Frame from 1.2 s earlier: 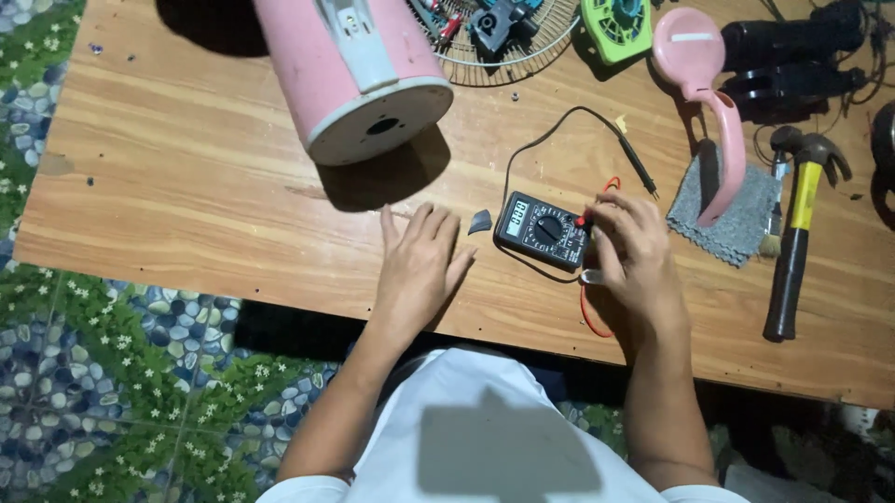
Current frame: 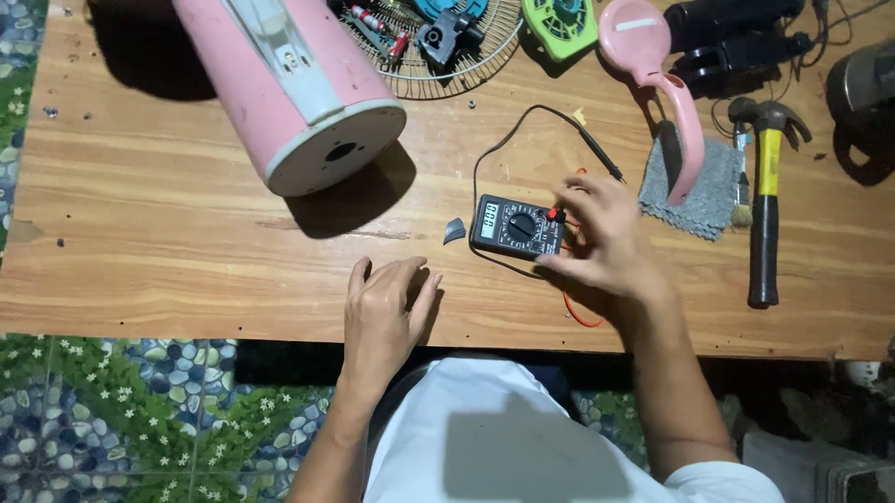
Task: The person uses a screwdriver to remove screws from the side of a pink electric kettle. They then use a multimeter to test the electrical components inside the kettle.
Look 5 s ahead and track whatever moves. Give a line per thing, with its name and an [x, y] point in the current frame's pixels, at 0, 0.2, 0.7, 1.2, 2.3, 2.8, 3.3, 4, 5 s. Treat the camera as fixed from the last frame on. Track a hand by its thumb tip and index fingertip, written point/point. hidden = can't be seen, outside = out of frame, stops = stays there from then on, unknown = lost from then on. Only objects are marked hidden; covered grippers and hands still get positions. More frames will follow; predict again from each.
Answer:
black digital multimeter: [517, 228] [514, 221] [424, 232] [376, 245] stops
black test probe: [600, 154] [600, 154] [600, 154] [600, 154] [607, 147] [625, 112] [485, 205] [358, 247] [321, 231]
red test probe: hidden [622, 227] [622, 227] [622, 227] hidden hidden [498, 214] [482, 141] [434, 262]
left hand: [437, 279]/[425, 263] [437, 281]/[427, 264] [413, 279]/[412, 299] [396, 308]/[393, 334] [416, 313]/[404, 352] [415, 304]/[406, 339] [467, 244]/[445, 187] [385, 260]/[408, 290] [366, 239]/[417, 279]
right hand: [532, 262]/[553, 194] [516, 251]/[520, 191] [434, 265]/[424, 200] [488, 224]/[496, 168] [602, 158]/[619, 121] [617, 115]/[629, 104] [510, 187]/[493, 188] [570, 98]/[543, 89] [488, 206]/[443, 169]

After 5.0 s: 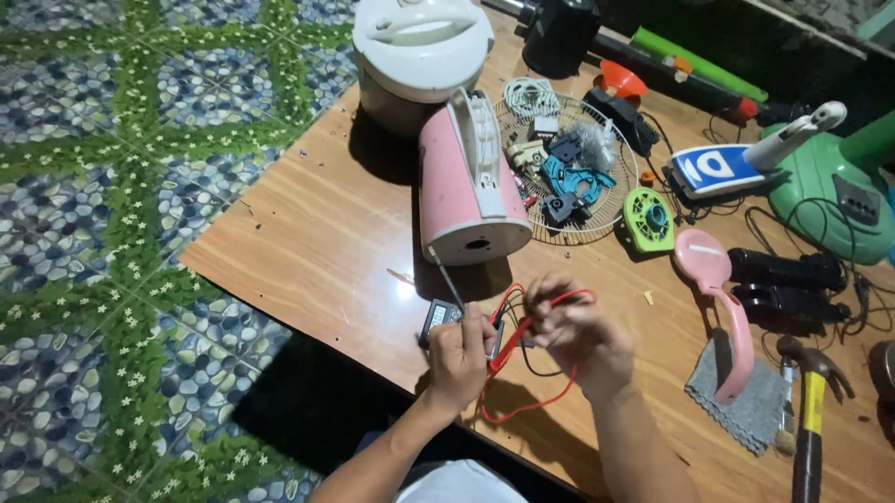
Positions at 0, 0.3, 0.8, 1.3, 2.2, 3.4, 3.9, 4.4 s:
black test probe: [450, 285] [450, 280] [466, 253] [505, 101] [511, 78] [476, 113] [525, 194] [566, 239]
red test probe: [512, 344] [502, 335] [530, 288] [600, 93] [554, 62] [594, 207] [630, 284] [662, 314]
pink electric kettle: [470, 184] [470, 184] [470, 184] [470, 184] [470, 184] [523, 203] [574, 259] [603, 257]
left hand: [473, 306]/[489, 357] [465, 297]/[491, 351] [492, 273]/[510, 329] [519, 132]/[492, 203] [488, 90]/[459, 132] [436, 121]/[423, 193] [487, 200]/[475, 283] [539, 245]/[516, 320]
right hand: [571, 310]/[544, 278] [519, 317]/[524, 304] [561, 277]/[574, 256] [628, 89]/[608, 87] [560, 83]/[551, 68] [548, 208]/[591, 206] [577, 274]/[617, 275] [569, 332]/[634, 308]

